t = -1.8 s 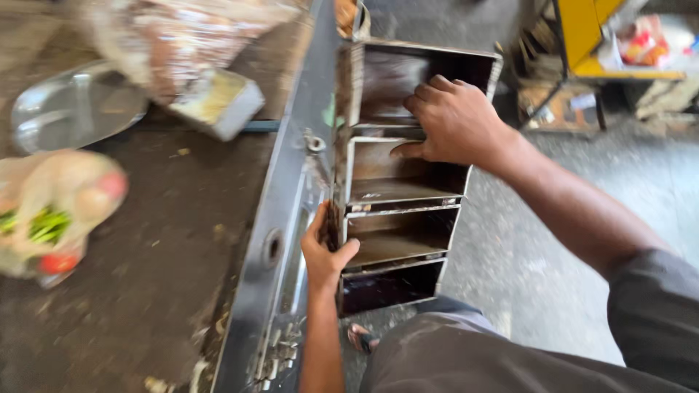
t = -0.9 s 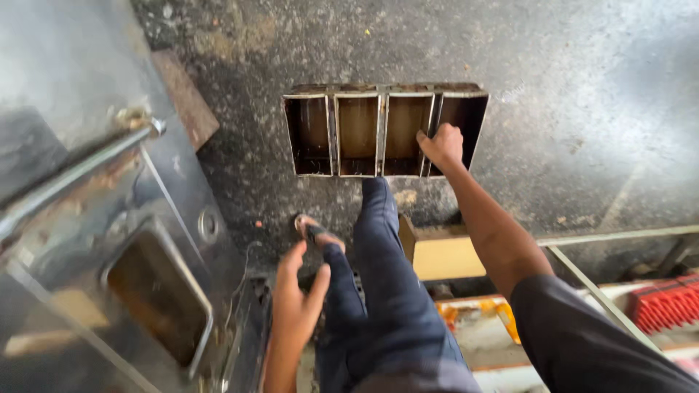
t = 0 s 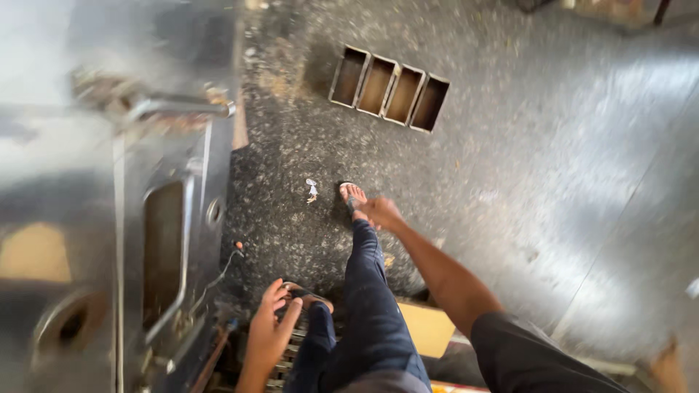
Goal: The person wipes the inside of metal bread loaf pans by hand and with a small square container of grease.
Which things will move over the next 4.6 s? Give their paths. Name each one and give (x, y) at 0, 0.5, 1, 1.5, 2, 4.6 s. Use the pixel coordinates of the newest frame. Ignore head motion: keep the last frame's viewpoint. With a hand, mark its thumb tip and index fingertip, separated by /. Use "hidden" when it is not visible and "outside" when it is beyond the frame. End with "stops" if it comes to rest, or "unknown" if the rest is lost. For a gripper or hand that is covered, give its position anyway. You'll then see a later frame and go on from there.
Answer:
left hand: (296, 304)/(277, 282) outside outside outside outside unknown
right hand: (356, 202)/(363, 214) (275, 292)/(281, 280) outside/(225, 390) (217, 370)/(228, 344) (216, 292)/(230, 279) outside

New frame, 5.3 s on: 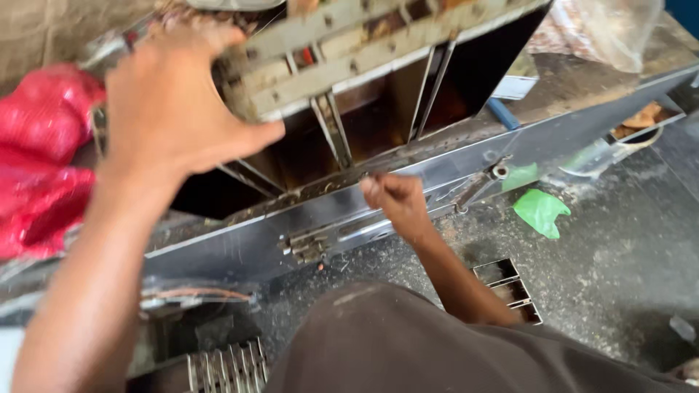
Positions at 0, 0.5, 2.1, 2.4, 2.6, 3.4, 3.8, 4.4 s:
four-compartment metal loaf pan: (328, 93) (289, 82) hidden (315, 121) stops
left hand: (274, 123)/(237, 41) (267, 137)/(236, 39) unknown
right hand: (366, 185)/(375, 207) (382, 229)/(389, 246) (392, 237)/(403, 248) (392, 240)/(403, 250) (401, 236)/(411, 248) (420, 237)/(430, 250) (423, 240)/(432, 252) (430, 240)/(437, 250)

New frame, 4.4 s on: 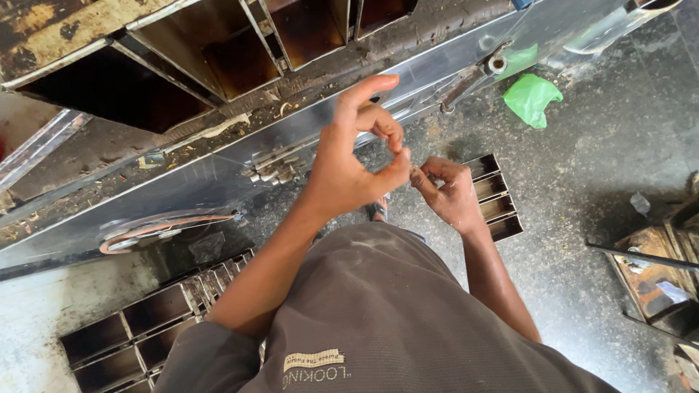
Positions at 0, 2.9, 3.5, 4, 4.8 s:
four-compartment metal loaf pan: (224, 38) (189, 8) outside (247, 6) outside
left hand: (400, 160)/(385, 87) (134, 67)/outside outside outside (215, 21)/outside
right hand: (410, 172)/(418, 182) (235, 128)/(236, 122) (125, 138)/(99, 96) (178, 141)/(138, 85) outside

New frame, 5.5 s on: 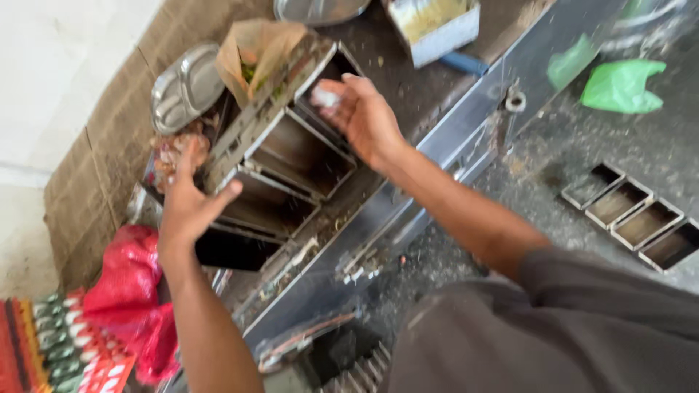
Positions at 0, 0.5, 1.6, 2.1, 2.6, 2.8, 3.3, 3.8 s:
four-compartment metal loaf pan: (278, 158) (278, 150) (262, 165) (260, 154) (257, 163) (256, 167) (253, 177) (249, 184)
left hand: (239, 187)/(191, 136) (228, 159)/(197, 123) (235, 160)/(192, 131) (219, 147)/(203, 129) unknown
right hand: (348, 81)/(324, 89) (334, 107)/(327, 109) (278, 144)/(270, 144) (242, 177)/(235, 179) (255, 209)/(252, 208) (233, 236)/(232, 229) (242, 254)/(232, 245) (254, 278)/(250, 271)

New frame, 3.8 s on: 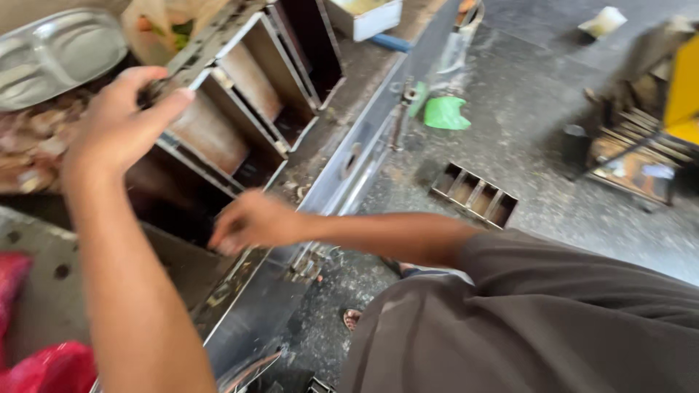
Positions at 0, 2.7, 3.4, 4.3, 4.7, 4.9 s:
left hand: (190, 100)/(160, 74) (189, 85)/(147, 75) (184, 81)/(142, 78) unknown
right hand: (231, 249)/(222, 244) outside outside (288, 81)/(289, 78) (295, 125)/(296, 124) (244, 133)/(244, 127)

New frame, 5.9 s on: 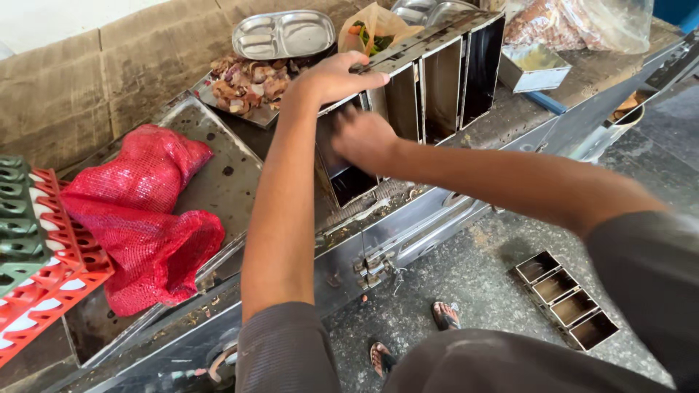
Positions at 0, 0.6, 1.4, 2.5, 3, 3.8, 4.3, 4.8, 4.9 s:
left hand: (381, 80)/(361, 61) (369, 76)/(352, 62) (368, 72)/(349, 61) unknown
right hand: (354, 153)/(352, 147) (359, 178)/(360, 174) (325, 168)/(330, 165) (370, 124)/(354, 99) (366, 124)/(364, 106) (419, 101)/(403, 78) (395, 90)/(396, 77) (472, 50)/(464, 38) (461, 61)/(453, 45)

